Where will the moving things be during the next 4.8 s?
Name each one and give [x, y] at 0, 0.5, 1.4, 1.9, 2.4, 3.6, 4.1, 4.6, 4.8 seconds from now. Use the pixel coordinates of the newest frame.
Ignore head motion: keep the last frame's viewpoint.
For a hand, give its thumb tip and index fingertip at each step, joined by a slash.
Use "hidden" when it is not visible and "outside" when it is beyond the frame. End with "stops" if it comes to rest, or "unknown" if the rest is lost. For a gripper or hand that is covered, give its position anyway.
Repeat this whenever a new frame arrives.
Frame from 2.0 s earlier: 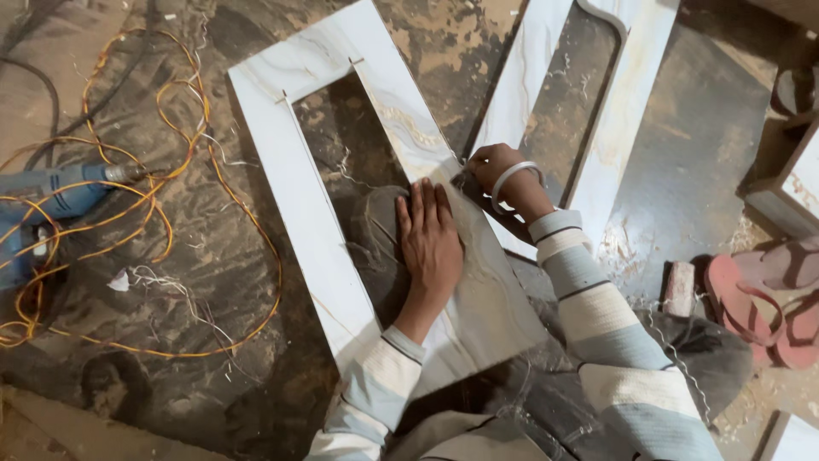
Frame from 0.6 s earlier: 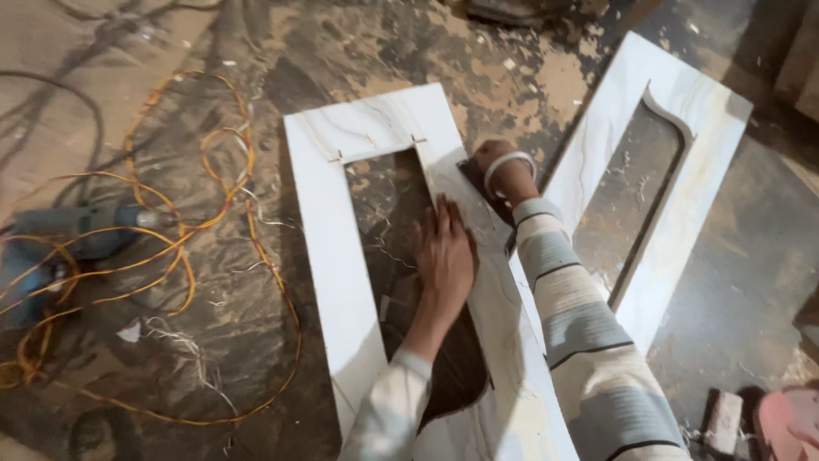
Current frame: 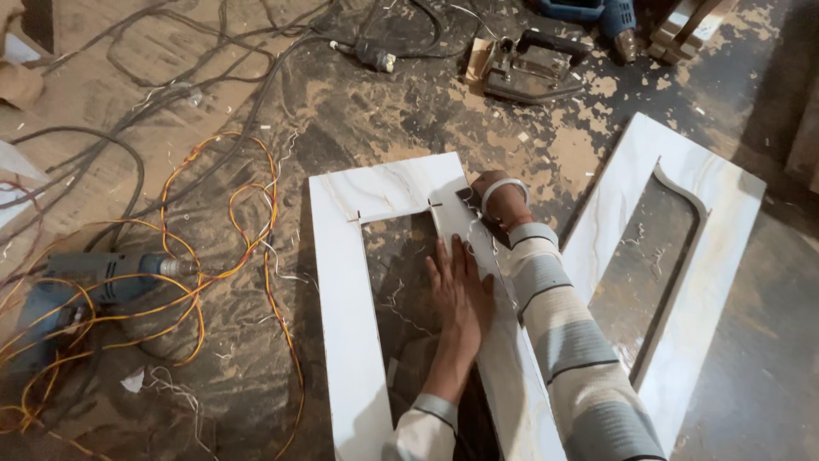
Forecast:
white marble-patterned panel with cut-out: [429, 336] [422, 312] [416, 312] [430, 334] [417, 336] [418, 317] [416, 335] [521, 406] [578, 438]
flat metal plane blade: [484, 215] [474, 188] [494, 201] [563, 417] outside outside outside outside outside
left hand: [490, 276]/[462, 242] [491, 272]/[463, 238] [489, 266]/[467, 233] [508, 258]/[499, 227] [485, 195]/[467, 165] [383, 297]/[320, 261] [360, 286]/[312, 272] [438, 281]/[423, 266] [501, 289]/[480, 283]
right hand: [485, 205]/[476, 194] [457, 151]/[458, 161] [496, 150]/[492, 163] [541, 382]/[537, 379] outside outside outside outside outside

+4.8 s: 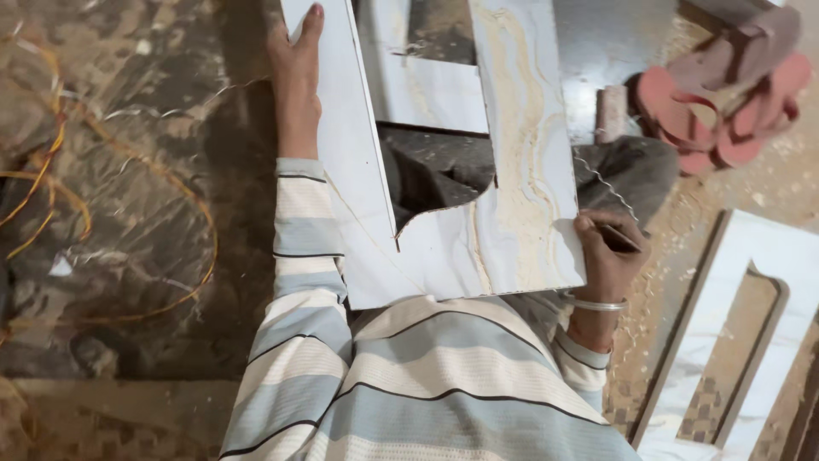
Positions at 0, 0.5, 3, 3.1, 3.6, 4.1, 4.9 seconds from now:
white marble-patterned panel with cut-out: [433, 109] [472, 127] [464, 151] [464, 143] [472, 131] [478, 122] [480, 109]
flat metal plane blade: [616, 237] [562, 277] [533, 221] [535, 205] [536, 178] [537, 118] [542, 59]
left hand: [317, 9]/[308, 22] [422, 47]/[381, 19] [425, 43]/[391, 30] [425, 48]/[390, 38] [429, 50]/[385, 23] [435, 53]/[390, 26] [437, 53]/[390, 29]
right hand: [579, 218]/[588, 212] [550, 275]/[555, 265] [515, 234]/[529, 201] [517, 219]/[533, 186] [516, 187]/[533, 154] [518, 133]/[536, 100] [527, 67]/[538, 36]

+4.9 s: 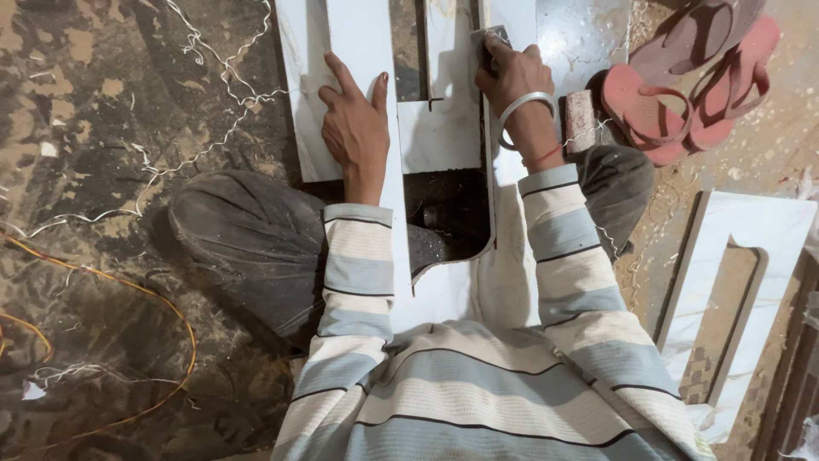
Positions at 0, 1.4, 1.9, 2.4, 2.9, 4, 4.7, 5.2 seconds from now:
white marble-patterned panel with cut-out: [438, 128] [447, 122] [447, 119] [463, 87] [353, 175] [334, 170] stops
flat metal plane blade: [495, 61] [514, 32] [537, 2] [596, 10] [524, 254] [541, 226] [561, 216] [542, 221]
left hand: [380, 75]/[323, 57] [387, 77]/[334, 58] [385, 94]/[335, 69] [350, 93]/[342, 96] [333, 62]/[296, 83] [395, 29]/[362, 69] [391, 30]/[365, 61] [389, 32]/[363, 65]
right hand: [481, 72]/[487, 36] [490, 51]/[522, 1] [488, 0]/outside outside [519, 253]/[525, 234] [528, 247]/[541, 206] [540, 221]/[571, 196] [526, 238]/[543, 200]

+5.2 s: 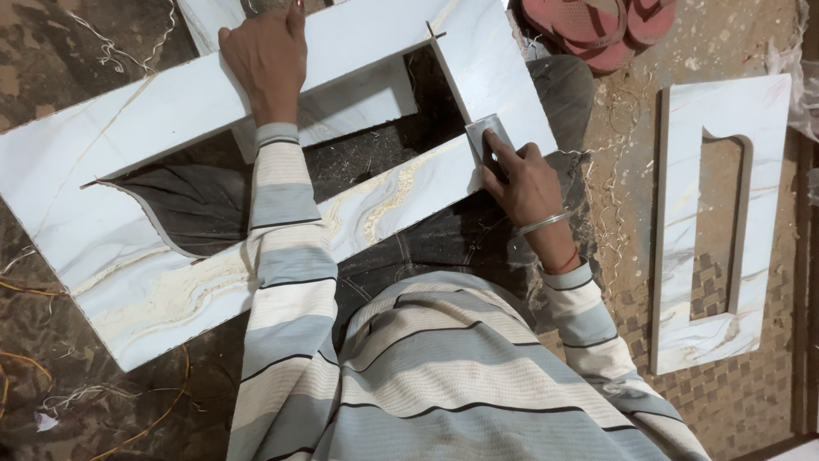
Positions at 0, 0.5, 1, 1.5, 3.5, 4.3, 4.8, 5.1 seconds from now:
white marble-patterned panel with cut-out: [284, 154] [287, 154] [283, 154] [279, 154] hidden [327, 136] [371, 140] [435, 103]
flat metal plane blade: [495, 151] [494, 143] [489, 134] [488, 125] outside outside [619, 122] [649, 188]
right hand: [484, 173]/[490, 129] [479, 162]/[488, 122] [474, 153]/[481, 113] [479, 144]/[474, 106] outside outside [612, 115]/[609, 116] [644, 176]/[639, 166]

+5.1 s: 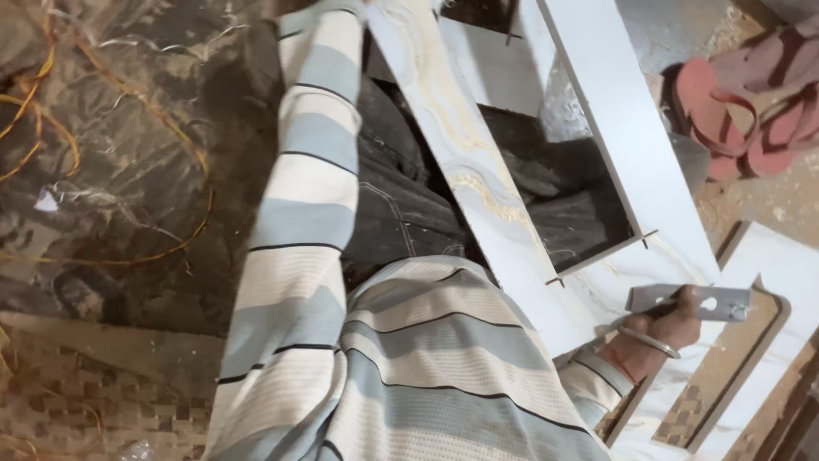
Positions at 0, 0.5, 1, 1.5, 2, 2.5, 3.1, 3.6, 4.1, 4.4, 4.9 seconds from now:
white marble-patterned panel with cut-out: [537, 128] [558, 143] [578, 68] [552, 63] [558, 75] [548, 75] [546, 81] [539, 87] [540, 91] [536, 89] [542, 74]
flat metal plane blade: [688, 302] [686, 324] [610, 287] [587, 284] [599, 223] [601, 220] [607, 210] [612, 202] [626, 208] [604, 198] [608, 147]
right hand: [691, 289]/[688, 278] [689, 313]/[686, 306] [605, 281]/[624, 276] [580, 295]/[610, 272] [605, 230]/[614, 223] [582, 235]/[618, 201] [587, 227]/[612, 195] [587, 216]/[614, 183] [601, 214]/[629, 184] [583, 220]/[607, 184] [584, 164]/[605, 127]

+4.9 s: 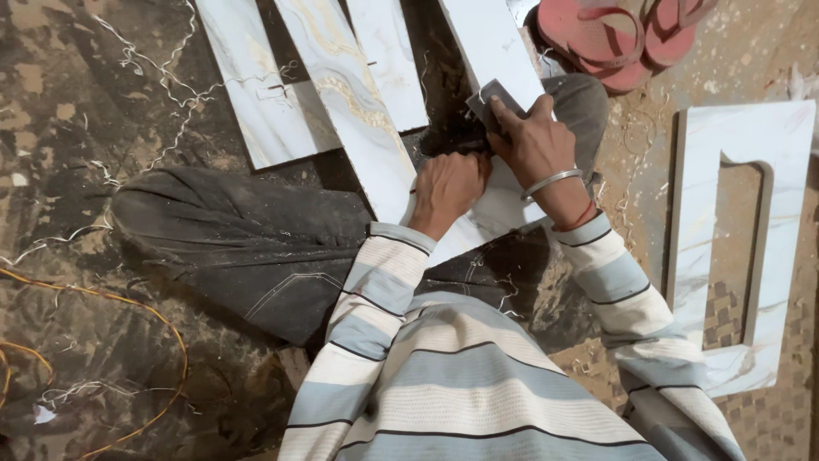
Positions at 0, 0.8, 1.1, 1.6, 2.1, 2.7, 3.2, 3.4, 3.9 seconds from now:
white marble-patterned panel with cut-out: [416, 77] [423, 64] [410, 55] [403, 43] [395, 58] [403, 43] [416, 39] [423, 37] [342, 180]
flat metal plane blade: [507, 115] [478, 31] outside outside outside outside [525, 59] [544, 55] [248, 78]
left hand: [483, 155]/[467, 179] [485, 158]/[472, 177] [486, 159]/[473, 177] [490, 157]/[475, 183] [491, 161]/[479, 181] [489, 156]/[473, 178] [493, 147]/[471, 168] [488, 140]/[465, 169] [360, 174]/[393, 192]
right hand: [494, 140]/[494, 99] [466, 52]/[465, 9] [451, 5]/outside outside outside outside [498, 97]/[543, 18] [532, 64]/[539, 21] [268, 96]/[268, 65]

